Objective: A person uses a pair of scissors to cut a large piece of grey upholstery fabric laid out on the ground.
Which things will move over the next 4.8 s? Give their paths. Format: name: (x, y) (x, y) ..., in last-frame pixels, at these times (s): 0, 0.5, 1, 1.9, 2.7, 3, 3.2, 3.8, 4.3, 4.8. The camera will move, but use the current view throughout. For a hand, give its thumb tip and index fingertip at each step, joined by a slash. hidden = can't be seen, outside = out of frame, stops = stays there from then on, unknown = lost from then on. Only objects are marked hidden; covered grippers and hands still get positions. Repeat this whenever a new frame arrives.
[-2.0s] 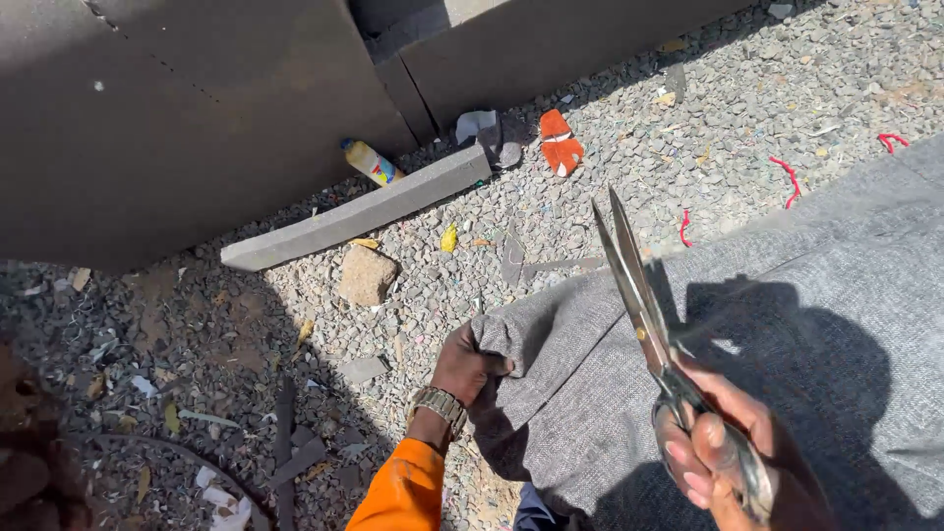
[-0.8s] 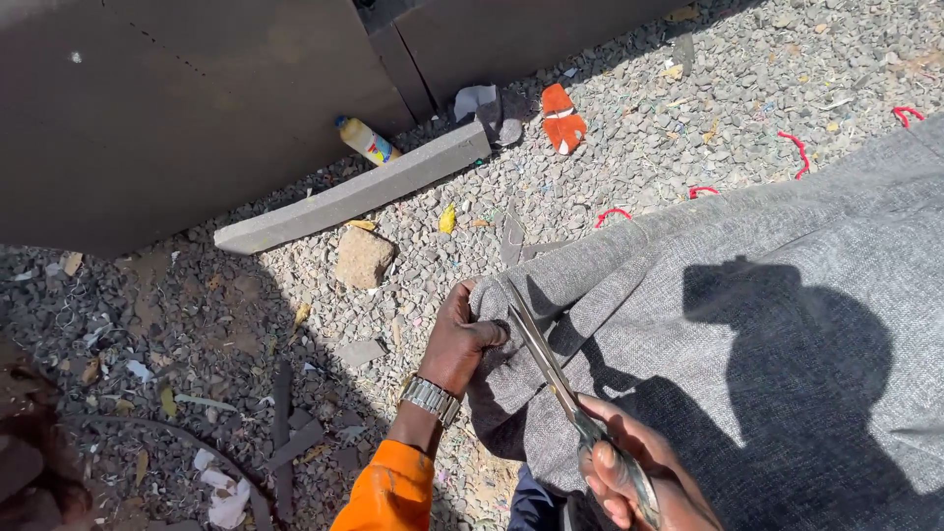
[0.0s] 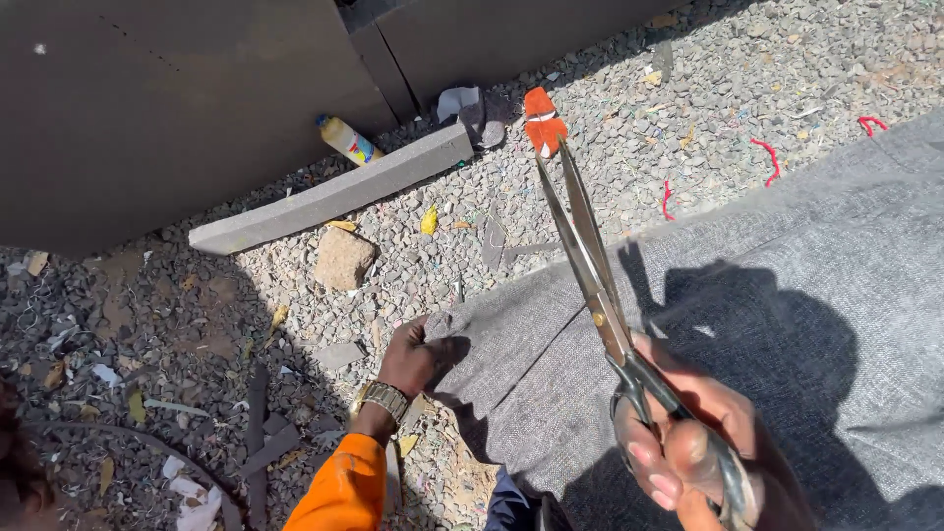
large metal scissors: (617, 342) (537, 422) (521, 396) (528, 416) (513, 402) (525, 400) (532, 391) (535, 391) (535, 421) (525, 394)
large grey upholstery fabric: (723, 354) (709, 350) (700, 353) (700, 352) (698, 352) (691, 347) (684, 344) (686, 348) (691, 336) (704, 346)
left hand: (457, 345)/(447, 329) (459, 326)/(454, 308) (466, 339)/(460, 305) (457, 349)/(440, 361) (454, 354)/(435, 359) (451, 332)/(451, 341) (448, 322)/(448, 345) (463, 334)/(468, 354) (450, 347)/(452, 332) (421, 333)/(427, 344)
right hand: (685, 455)/(603, 354) (561, 438)/(541, 415) (534, 437)/(529, 393) (554, 453)/(535, 424) (520, 456)/(508, 399) (538, 458)/(536, 395) (543, 472)/(542, 384) (542, 471)/(537, 373) (575, 439)/(538, 418) (543, 438)/(528, 385)

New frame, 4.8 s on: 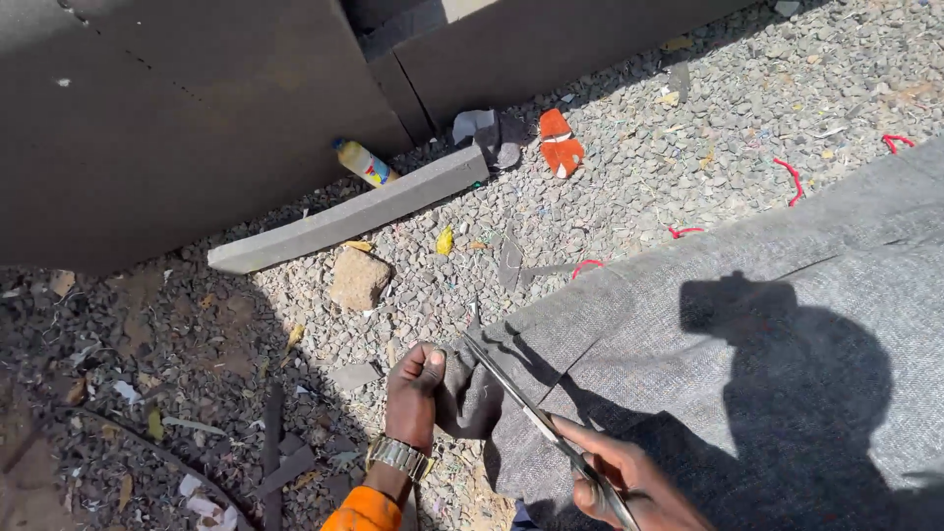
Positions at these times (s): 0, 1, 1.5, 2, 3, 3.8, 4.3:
large metal scissors: (546, 425) (528, 434) (521, 408) (519, 385) (513, 366) (612, 285) outside
large grey upholstery fabric: (737, 376) (701, 379) (688, 372) (690, 368) (703, 373) (724, 393) (739, 307)
left hand: (436, 354)/(442, 367) (450, 351)/(450, 378) (453, 343)/(465, 361) (466, 332)/(458, 342) (467, 306)/(461, 321) (443, 316)/(443, 349) (395, 96)/(396, 104)
right hand: (567, 475)/(548, 414) (558, 479)/(530, 426) (542, 470)/(522, 395) (531, 449)/(523, 376) (510, 430)/(515, 357) (597, 349)/(636, 279) outside

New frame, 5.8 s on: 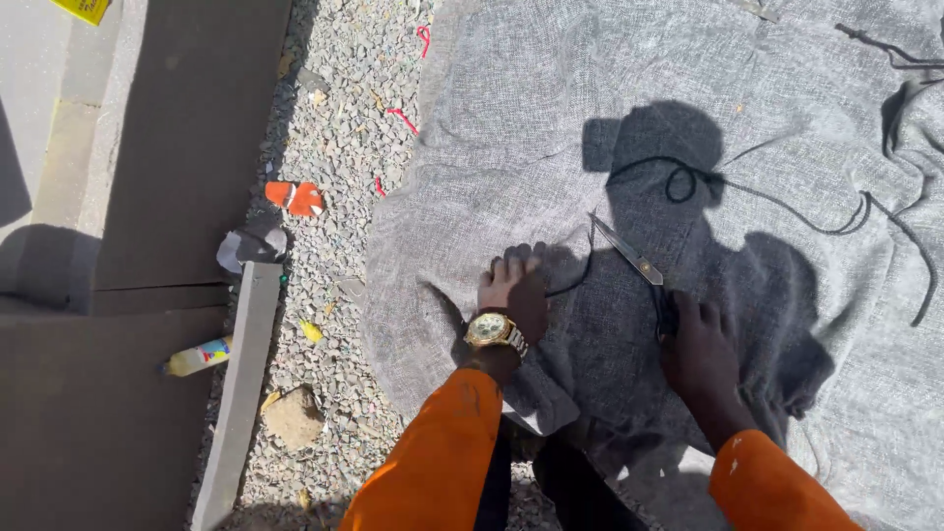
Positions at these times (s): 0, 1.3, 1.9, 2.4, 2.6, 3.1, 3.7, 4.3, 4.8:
large metal scissors: (649, 273) (601, 354) (489, 366) (354, 347) (349, 336) (356, 331) (353, 333) (354, 334) (368, 335)
large grey upholstery fabric: (679, 207) (636, 225) (628, 213) (597, 154) (579, 177) (566, 185) (561, 190) (553, 192) (547, 189)
left hand: (555, 315)/(531, 284) (413, 235)/(399, 220) (410, 264)/(396, 227) (434, 292)/(430, 288) (429, 313)/(434, 302) (436, 304)/(434, 301) (437, 305)/(434, 301) (436, 306)/(431, 303) (442, 302)/(460, 303)
right hand: (661, 341)/(676, 301) (520, 368)/(532, 370) (444, 360)/(465, 384) (306, 329)/(311, 338) (299, 336)/(301, 339) (329, 352)/(307, 343) (312, 341)/(303, 339) (313, 338)/(306, 343) (321, 336)/(320, 332)

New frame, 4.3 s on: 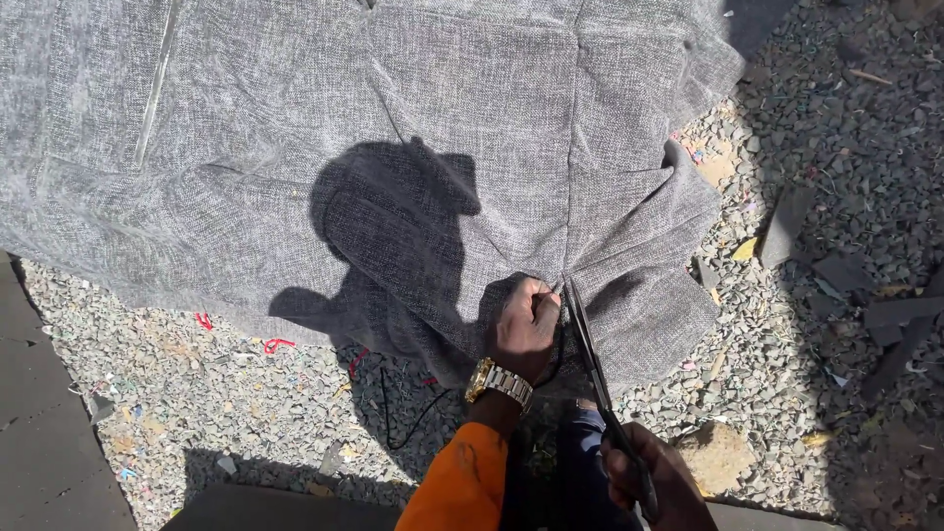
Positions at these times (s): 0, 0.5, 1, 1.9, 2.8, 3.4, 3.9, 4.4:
large metal scissors: (602, 395) (601, 378) (601, 376) hidden (589, 413) (591, 402) (585, 383) (593, 378)
large grey upholstery fabric: (398, 170) (392, 174) (389, 183) (386, 186) (397, 188) (395, 194) stops
left hand: (555, 296)/(551, 303) (548, 289)/(546, 266) (544, 305)/(553, 283) (530, 290)/(529, 278) (531, 299)/(523, 283) (530, 301)/(536, 277) (539, 275)/(548, 274) (537, 295)/(543, 262)
right hand: (614, 447)/(620, 456) (610, 438)/(605, 439) (599, 426)/(617, 440) unknown

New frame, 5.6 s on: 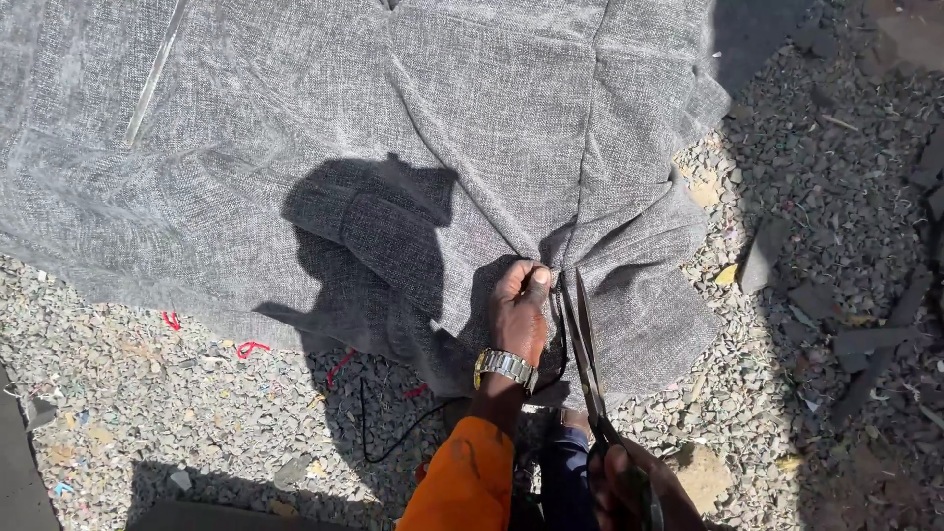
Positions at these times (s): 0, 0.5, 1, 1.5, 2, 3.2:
large metal scissors: (596, 410) (592, 403) (591, 385) (744, 223) (628, 233) (647, 240)
large grey upholstery fabric: (391, 174) (389, 176) (386, 175) (387, 164) (394, 176) (448, 160)
left hand: (545, 282)/(546, 273) (546, 278)/(546, 273) (551, 283)/(559, 278) (546, 290)/(542, 285) (527, 275)/(531, 279) (562, 276)/(542, 288)
right hand: (613, 449)/(594, 472) (606, 447)/(591, 465) (589, 428)/(597, 450) (700, 305)/(709, 316) (574, 283)/(611, 287) (609, 300)/(630, 294)

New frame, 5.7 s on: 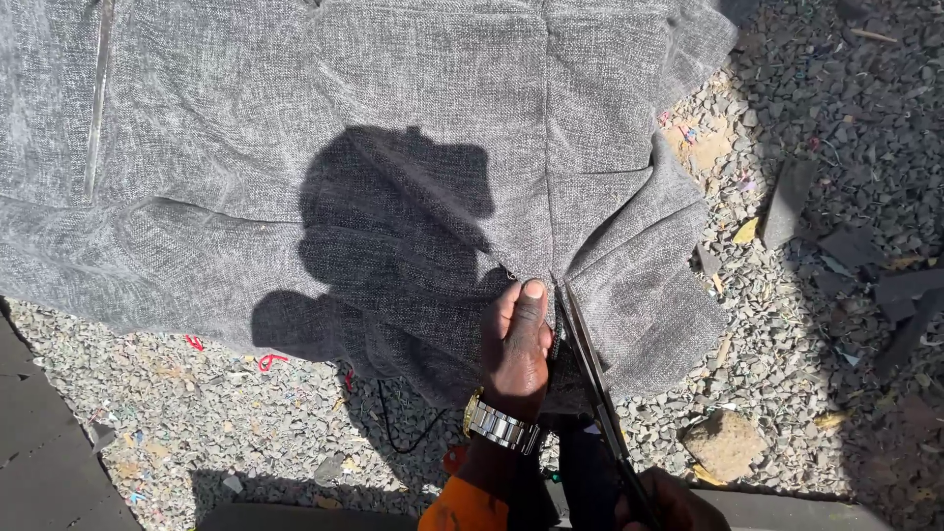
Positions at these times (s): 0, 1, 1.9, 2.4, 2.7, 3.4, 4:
large metal scissors: (609, 420) (617, 379) (626, 348) (625, 355) (647, 346) (657, 382) (634, 406)
large grey upholstery fabric: (391, 184) (383, 179) (376, 168) (373, 168) (374, 166) (375, 178) (379, 182)
left hand: (530, 285)/(541, 322) (532, 241)/(513, 290) (553, 231)/(543, 281) (544, 208)/(554, 252) (557, 217)/(552, 270) (513, 206)/(528, 214) (535, 258)/(541, 293)
right hand: (616, 525)/(622, 520) (663, 458)/(633, 462) (659, 430)/(641, 441) (701, 436)/(630, 443) (646, 456)/(665, 436) (745, 450)/(675, 476) (666, 481)/(638, 457)

